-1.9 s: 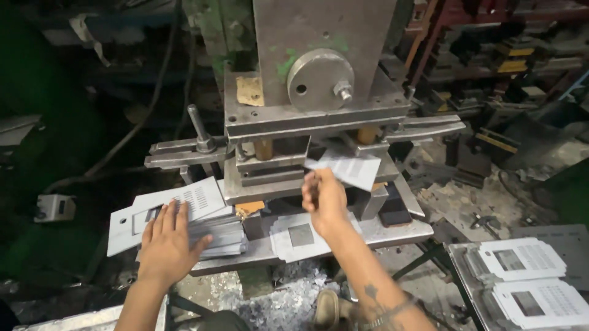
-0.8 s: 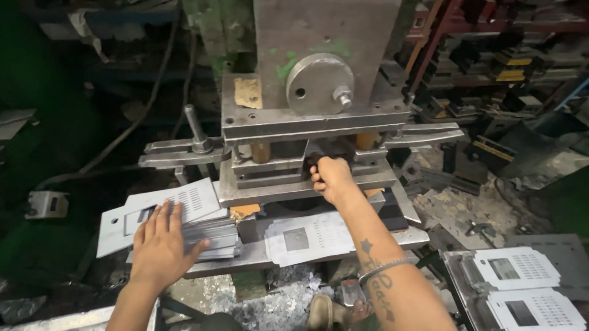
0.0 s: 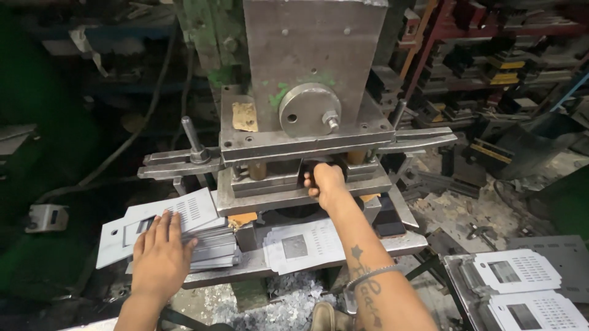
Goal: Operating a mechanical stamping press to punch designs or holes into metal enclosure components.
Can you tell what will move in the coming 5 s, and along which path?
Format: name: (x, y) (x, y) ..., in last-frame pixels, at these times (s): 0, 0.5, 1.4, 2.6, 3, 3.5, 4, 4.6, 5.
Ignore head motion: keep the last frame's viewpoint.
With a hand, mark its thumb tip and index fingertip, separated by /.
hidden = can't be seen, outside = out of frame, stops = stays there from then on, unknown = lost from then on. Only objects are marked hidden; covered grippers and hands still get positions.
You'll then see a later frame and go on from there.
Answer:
gray slotted metal plate: (313, 165) (314, 220) (309, 246) (309, 246) (309, 246) (309, 246) (309, 246) (309, 246) hidden
gray slotted metal plate: (170, 215) (170, 216) (154, 264) (319, 164) (313, 160) (316, 160) (313, 164) (310, 160) (319, 225)
left hand: (193, 242)/(172, 215) (171, 244)/(171, 221) (152, 283)/(145, 258) (199, 269)/(172, 219) (199, 267)/(170, 220) (191, 253)/(172, 218) (157, 254)/(168, 222) (149, 254)/(149, 225) (140, 261)/(148, 240)
right hand: (316, 170)/(311, 169) (334, 243)/(330, 249) (313, 308)/(310, 311) (314, 179)/(308, 184) (319, 175)/(312, 171) (315, 169)/(311, 173) (317, 173)/(310, 173) (313, 167)/(310, 168) (343, 246)/(339, 252)

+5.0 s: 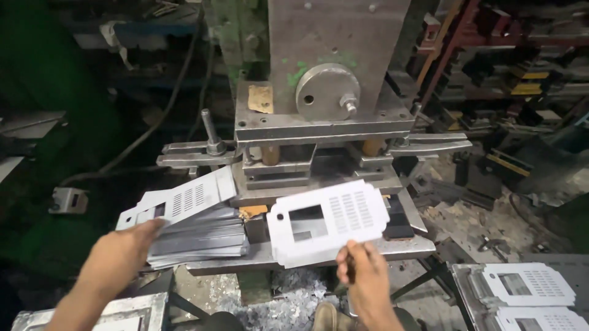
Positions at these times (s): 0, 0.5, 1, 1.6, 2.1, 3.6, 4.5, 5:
gray slotted metal plate: (329, 218) (316, 238) (316, 238) (316, 238) (316, 238) hidden hidden hidden
gray slotted metal plate: (179, 202) (219, 247) (315, 200) (325, 154) (325, 153) (328, 224) (319, 236) (319, 236)
gray slotted metal plate: hidden (184, 197) (184, 197) (184, 197) (184, 197) (176, 200) (281, 256) (317, 179)
left hand: (152, 241)/(161, 221) (228, 296)/(226, 261) (203, 236)/(180, 197) (198, 235)/(178, 197) (199, 237)/(177, 196) (156, 227)/(167, 201) (238, 291)/(245, 261) (199, 245)/(179, 205)
right hand: (352, 240)/(347, 246) (309, 273)/(300, 273) (333, 208)/(330, 204) (325, 165)/(316, 172) (327, 169)/(321, 166) (347, 242)/(340, 246) (305, 262)/(298, 261) (336, 192)/(332, 192)

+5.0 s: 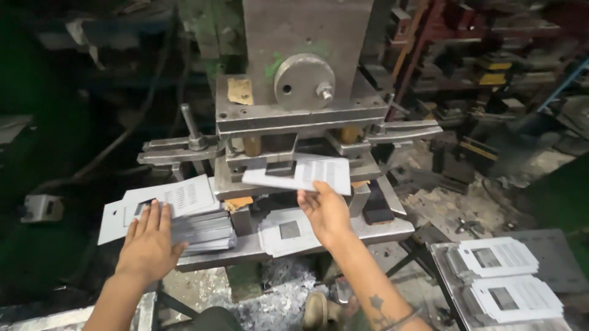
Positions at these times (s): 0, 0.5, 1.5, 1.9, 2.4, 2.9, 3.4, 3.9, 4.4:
gray slotted metal plate: (298, 173) (310, 155) (307, 148) (304, 155) (307, 211) (300, 227) stops
gray slotted metal plate: (168, 200) (168, 200) (168, 200) (168, 200) (154, 190) (158, 222) (150, 218) (248, 265) (300, 153)
left hand: (185, 245)/(163, 207) (185, 247)/(162, 206) (180, 242)/(163, 207) (172, 228)/(162, 209) (124, 225)/(126, 208) (147, 259)/(153, 233) (140, 250)/(148, 238) (236, 306)/(242, 283) (184, 246)/(166, 203)
right hand: (317, 184)/(313, 185) (310, 171)/(303, 172) (307, 161)/(300, 159) (307, 160)/(300, 157) (328, 231)/(325, 236) (317, 265)/(310, 276) (295, 277)/(289, 287) (271, 266)/(267, 264) (319, 180)/(313, 183)

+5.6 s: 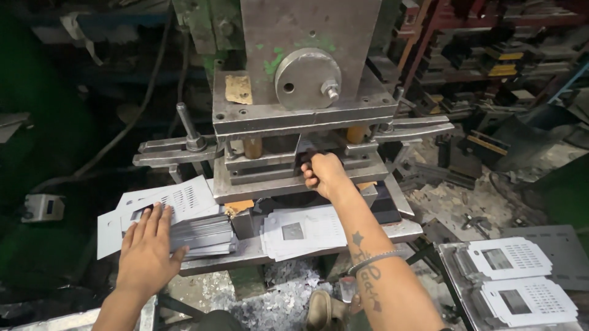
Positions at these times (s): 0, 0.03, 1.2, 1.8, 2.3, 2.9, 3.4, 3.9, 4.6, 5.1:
gray slotted metal plate: (309, 147) (309, 147) (302, 230) (307, 230) (307, 230) (307, 230) (307, 230) (307, 230) (307, 230) hidden
gray slotted metal plate: (168, 204) (168, 204) (153, 233) (284, 256) (304, 176) (314, 149) (312, 145) (313, 146) (303, 182) (307, 229)
left hand: (185, 248)/(166, 206) (184, 247)/(165, 206) (153, 252)/(164, 225) (254, 289)/(246, 234) (197, 250)/(160, 205) (195, 249)/(158, 206) (194, 247)/(158, 206) (190, 244)/(162, 206) (163, 236)/(159, 206) (148, 225)/(147, 211)
right hand: (310, 158)/(308, 161) (310, 159)/(308, 162) (323, 249)/(315, 256) (311, 252)/(306, 251) (331, 177)/(327, 177) (305, 168)/(299, 172) (318, 160)/(312, 157) (317, 158)/(310, 157) (325, 192)/(323, 196) (325, 264)/(317, 275)

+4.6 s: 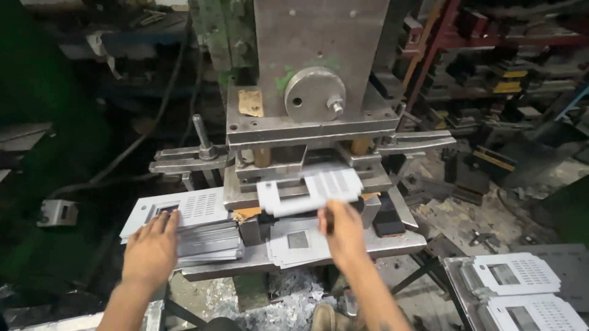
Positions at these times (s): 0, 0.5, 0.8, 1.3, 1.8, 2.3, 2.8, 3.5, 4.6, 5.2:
gray slotted metal plate: (309, 191) (313, 238) (313, 238) (313, 238) (313, 238) (313, 238) (313, 238) (313, 238) hidden hidden
gray slotted metal plate: (178, 211) (178, 211) (186, 206) (168, 211) (211, 217) (316, 174) (318, 159) (321, 158) (318, 234) (314, 240)
left hand: (175, 241)/(172, 213) (161, 229)/(161, 216) (160, 216)/(134, 211) (108, 234)/(110, 234) (142, 243)/(148, 242) (263, 202)/(273, 200) (196, 229)/(174, 209) (202, 243)/(174, 209) (154, 219)/(119, 211) (124, 243)/(130, 246)
right hand: (331, 201)/(328, 206) (330, 274)/(322, 284) (322, 285)/(314, 294) (330, 293)/(324, 301) (319, 276)/(310, 281) (313, 180)/(305, 184) (323, 171)/(318, 169) (318, 170)/(314, 169) (341, 255)/(336, 262) (324, 285)/(317, 295)

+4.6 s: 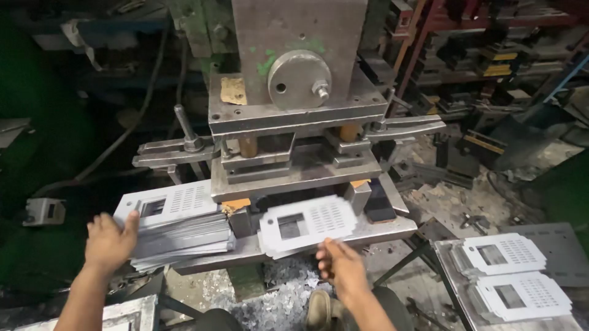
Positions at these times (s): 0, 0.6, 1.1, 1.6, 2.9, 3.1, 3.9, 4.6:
gray slotted metal plate: (167, 204) (163, 209) (163, 211) (167, 209) (161, 219) (153, 226) (260, 207) (301, 151)
left hand: (140, 215)/(103, 208) (110, 240)/(116, 243) (115, 234)/(121, 247) (114, 234)/(117, 246) (116, 252)/(125, 263) (102, 256)/(115, 263) (190, 224)/(204, 224) (189, 243)/(201, 240)
right hand: (332, 243)/(328, 249) (317, 272)/(310, 282) (314, 284)/(308, 295) (312, 288)/(306, 298) (312, 297)/(306, 305) (315, 294)/(308, 305) (298, 249)/(289, 254) (306, 162)/(301, 158)

